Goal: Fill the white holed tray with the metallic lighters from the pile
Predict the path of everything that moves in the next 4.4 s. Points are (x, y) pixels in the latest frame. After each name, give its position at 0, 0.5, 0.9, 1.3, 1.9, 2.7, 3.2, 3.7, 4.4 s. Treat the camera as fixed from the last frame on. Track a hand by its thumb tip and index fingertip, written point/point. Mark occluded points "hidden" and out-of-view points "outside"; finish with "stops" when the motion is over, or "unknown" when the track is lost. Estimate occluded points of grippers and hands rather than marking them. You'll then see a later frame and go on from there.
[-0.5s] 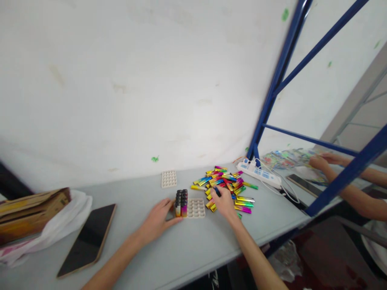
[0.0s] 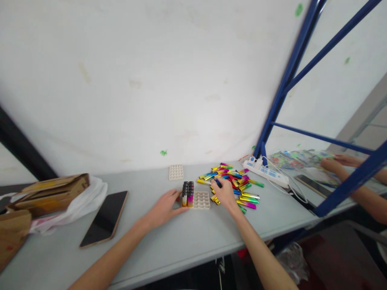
blue and gold metallic lighter: (218, 184) (203, 185) (198, 186) stops
blue and gold metallic lighter: hidden hidden hidden hidden hidden (224, 170) (221, 175) (217, 175) (218, 177)
right hand: (211, 179)/(216, 189) (198, 182)/(205, 189) (196, 185)/(202, 190) (195, 191)/(198, 191) (230, 191)/(230, 189) (222, 173)/(222, 169) (219, 172)/(218, 173) (209, 173)/(211, 179) (210, 174)/(217, 184)

